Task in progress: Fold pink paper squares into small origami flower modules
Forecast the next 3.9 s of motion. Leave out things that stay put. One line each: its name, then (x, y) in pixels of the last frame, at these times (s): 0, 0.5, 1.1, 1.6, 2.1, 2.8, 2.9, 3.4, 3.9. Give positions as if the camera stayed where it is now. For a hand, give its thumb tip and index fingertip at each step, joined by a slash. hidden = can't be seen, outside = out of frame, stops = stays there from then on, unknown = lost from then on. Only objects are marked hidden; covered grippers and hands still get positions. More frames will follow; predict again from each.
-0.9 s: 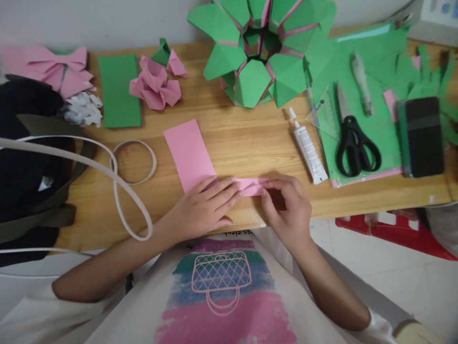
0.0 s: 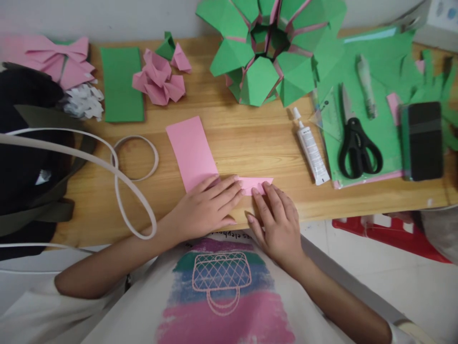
left hand: (238, 219)/(242, 192) (234, 218)/(239, 194) (227, 222)/(229, 197) (230, 220)/(231, 194) (236, 227)/(240, 195) (239, 220)/(245, 198) (238, 219)/(245, 198) (236, 214)/(244, 197) (237, 213)/(243, 197)
right hand: (248, 214)/(253, 190) (249, 212)/(252, 189) (248, 213)/(252, 188) (248, 213)/(254, 187) (248, 213)/(254, 187) (260, 190)/(260, 188) (261, 187)/(260, 189) (260, 186)/(261, 191) (266, 195)/(264, 186)

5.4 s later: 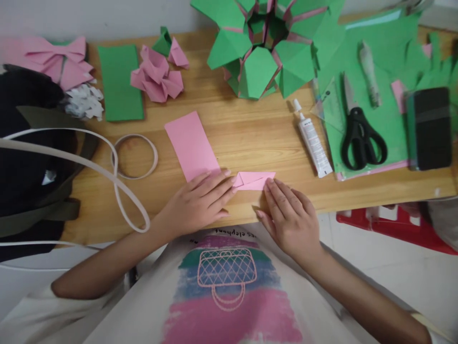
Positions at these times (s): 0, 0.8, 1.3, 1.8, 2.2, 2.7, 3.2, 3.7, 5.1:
left hand: (229, 212)/(237, 189) (227, 210)/(234, 189) (229, 211)/(233, 188) (227, 214)/(232, 188) (229, 217)/(237, 190) (231, 214)/(236, 190) (236, 211)/(236, 188) (234, 205)/(236, 190) (247, 220)/(246, 185)
right hand: (257, 209)/(260, 183) (256, 207)/(264, 188) (255, 206)/(264, 186) (255, 206)/(264, 186) (255, 206)/(264, 187) (257, 209)/(264, 182) (235, 217)/(238, 189) (259, 210)/(259, 188) (240, 218)/(246, 186)

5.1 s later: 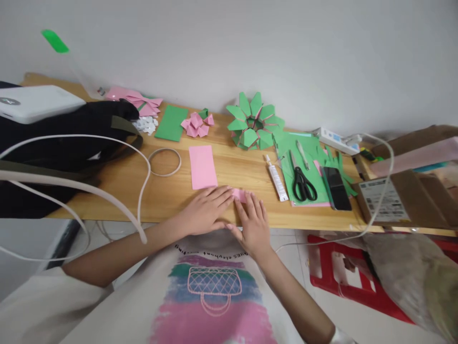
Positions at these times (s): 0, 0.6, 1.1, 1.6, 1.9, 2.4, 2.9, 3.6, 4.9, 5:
folded pink origami paper: (240, 195) (241, 195) (242, 195) (240, 194) (239, 194) (239, 194) (239, 195) (246, 128) (254, 99) (257, 100)
left hand: (231, 223)/(235, 196) (232, 221)/(232, 199) (233, 215)/(231, 197) (221, 217)/(226, 199) (228, 216)/(227, 199) (225, 221)/(225, 202) (220, 217)/(226, 199) (237, 125)/(241, 121) (234, 86)/(250, 79) (234, 92)/(251, 96)
right hand: (225, 222)/(235, 197) (240, 220)/(245, 201) (241, 219)/(246, 202) (243, 216)/(246, 198) (225, 219)/(234, 194) (242, 214)/(253, 189) (239, 195)/(237, 189) (256, 127)/(259, 106) (268, 97)/(262, 106) (269, 95)/(266, 111)

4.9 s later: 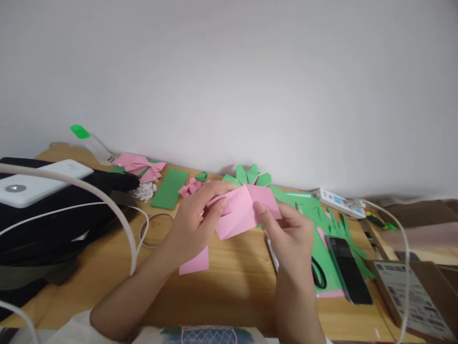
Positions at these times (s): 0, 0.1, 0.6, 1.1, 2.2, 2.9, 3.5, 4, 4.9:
folded pink origami paper: (244, 210) (247, 210) (247, 204) (262, 205) (234, 220) (246, 213) (241, 211) (249, 230) (249, 229)
left hand: (223, 200)/(239, 195) (223, 204)/(241, 209) (220, 209)/(226, 200) (238, 216)/(226, 182) (229, 209)/(228, 219) (230, 214)/(220, 221) (225, 207)/(235, 202) (227, 224)/(239, 209) (234, 233)/(254, 213)
right hand: (258, 206)/(253, 212) (259, 205)/(257, 218) (261, 205)/(257, 213) (261, 205)/(261, 200) (247, 218)/(244, 225) (270, 201)/(268, 201) (262, 213)/(270, 198) (257, 230)/(252, 226) (253, 230)/(249, 222)

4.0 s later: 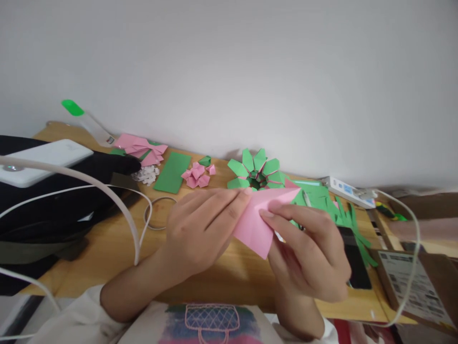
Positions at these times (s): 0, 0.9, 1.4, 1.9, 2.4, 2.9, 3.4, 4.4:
folded pink origami paper: (259, 219) (259, 217) (266, 208) (257, 213) (255, 218) (255, 220) (254, 215) (259, 230)
left hand: (234, 212)/(247, 196) (241, 221)/(265, 200) (252, 213)/(260, 199) (251, 206)/(258, 207) (254, 217)/(265, 204) (254, 217)/(271, 209) (252, 206)/(256, 202) (253, 205)/(252, 208)
right hand: (267, 219)/(263, 215) (263, 219)/(260, 210) (265, 216)/(253, 203) (273, 214)/(278, 200) (267, 214)/(265, 212) (266, 215)/(266, 217) (271, 215)/(273, 213) (272, 213)/(270, 215)

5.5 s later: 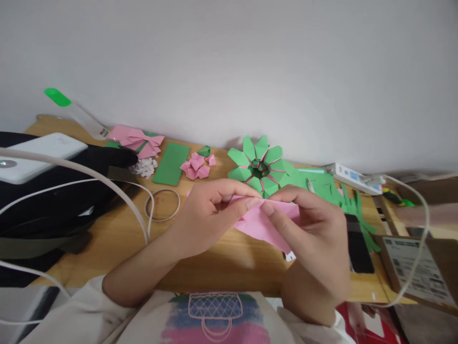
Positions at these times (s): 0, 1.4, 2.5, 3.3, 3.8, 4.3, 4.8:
folded pink origami paper: (260, 222) (257, 215) (258, 222) (266, 222) (229, 208) (253, 177) (251, 193)
left hand: (257, 198)/(263, 204) (254, 192)/(262, 201) (250, 197)/(251, 213) (245, 195)/(243, 207) (242, 177)/(239, 168) (236, 184)/(231, 192) (236, 189)/(247, 192)
right hand: (264, 204)/(267, 211) (262, 205)/(268, 212) (257, 202)/(257, 207) (267, 193)/(267, 202) (242, 203)/(250, 217) (261, 187)/(263, 176) (263, 191)/(257, 187)

